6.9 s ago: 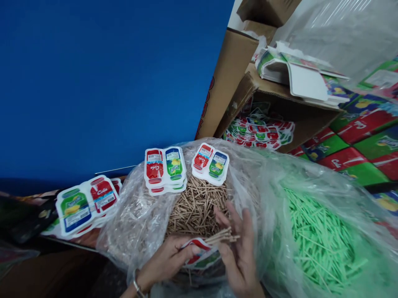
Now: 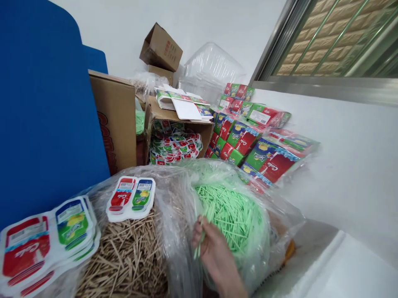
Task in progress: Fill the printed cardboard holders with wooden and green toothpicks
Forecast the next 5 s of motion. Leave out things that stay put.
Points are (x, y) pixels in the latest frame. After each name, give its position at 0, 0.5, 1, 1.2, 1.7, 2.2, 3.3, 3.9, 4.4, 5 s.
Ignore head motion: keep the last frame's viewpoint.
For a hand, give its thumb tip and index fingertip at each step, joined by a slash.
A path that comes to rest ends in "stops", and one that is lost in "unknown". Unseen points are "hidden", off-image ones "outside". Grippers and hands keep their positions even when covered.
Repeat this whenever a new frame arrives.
bunch of green toothpicks: (202, 232) (170, 271) (169, 283) (171, 284) (171, 282) (170, 283) (169, 269) (158, 279) (160, 275) hidden
right hand: (203, 217)/(200, 223) (163, 278)/(156, 295) (164, 283)/(155, 290) (165, 285)/(155, 291) (166, 284)/(155, 286) (165, 284)/(155, 292) (164, 268)/(154, 272) (150, 277)/(141, 274) (149, 285)/(137, 289) outside/(134, 296)

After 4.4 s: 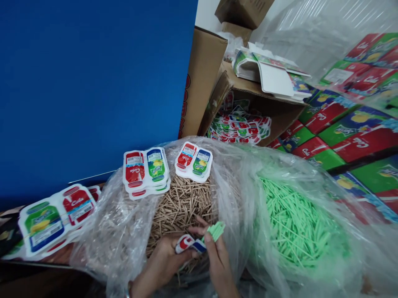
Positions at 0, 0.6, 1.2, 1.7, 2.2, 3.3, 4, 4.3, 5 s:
red and green printed holder: (190, 245) (188, 253) (177, 245) (158, 220) (139, 184) (147, 167) stops
red and green printed holder: (193, 160) (193, 160) (193, 160) (193, 160) (193, 160) (194, 162) (207, 201) (184, 243) (151, 239)
left hand: (195, 250)/(193, 255) (193, 253)/(190, 258) (177, 247)/(177, 238) (140, 224)/(148, 211) (120, 179)/(129, 176) (190, 148)/(187, 144) (195, 186)/(187, 199) (178, 233)/(174, 244) (145, 237)/(147, 239)
right hand: (206, 234)/(194, 230) (209, 255)/(200, 236) (182, 249)/(176, 236) (168, 219)/(168, 220) (147, 183)/(150, 189) (210, 175)/(207, 172) (225, 218)/(231, 198) (199, 240)/(192, 236) (200, 263)/(189, 256)

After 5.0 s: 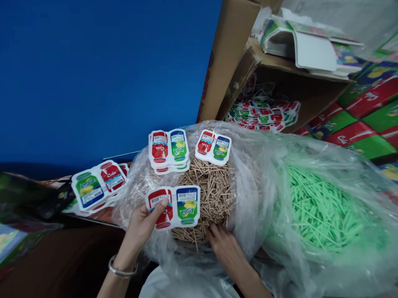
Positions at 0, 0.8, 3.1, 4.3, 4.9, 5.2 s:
red and green printed holder: (173, 207) (170, 211) (194, 227) (193, 212) (197, 213) (197, 212)
left hand: (171, 202)/(171, 205) (166, 206)/(167, 208) (194, 216)/(196, 225) (193, 204)/(191, 209) (201, 203)/(197, 213) (199, 201)/(197, 211)
right hand: (215, 236)/(205, 229) (214, 243)/(205, 234) (211, 207)/(205, 206) (229, 221)/(220, 213) stops

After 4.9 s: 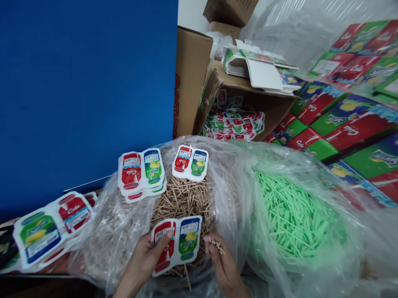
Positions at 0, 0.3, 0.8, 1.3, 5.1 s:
red and green printed holder: (176, 243) (176, 242) (184, 258) (188, 268) (228, 246)
bunch of wooden toothpicks: (216, 246) (216, 245) (227, 239) (210, 228) hidden
left hand: (177, 232)/(174, 243) (175, 230)/(175, 241) (182, 238)/(180, 247) (190, 247)/(194, 243) unknown
right hand: (212, 247)/(202, 239) (210, 246)/(201, 239) (220, 237)/(212, 235) (206, 222)/(194, 226) (242, 258)/(230, 247)

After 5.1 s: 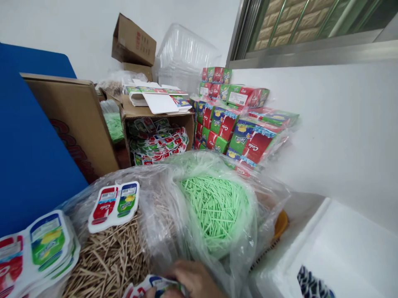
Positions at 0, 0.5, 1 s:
red and green printed holder: (152, 290) (145, 290) (138, 290)

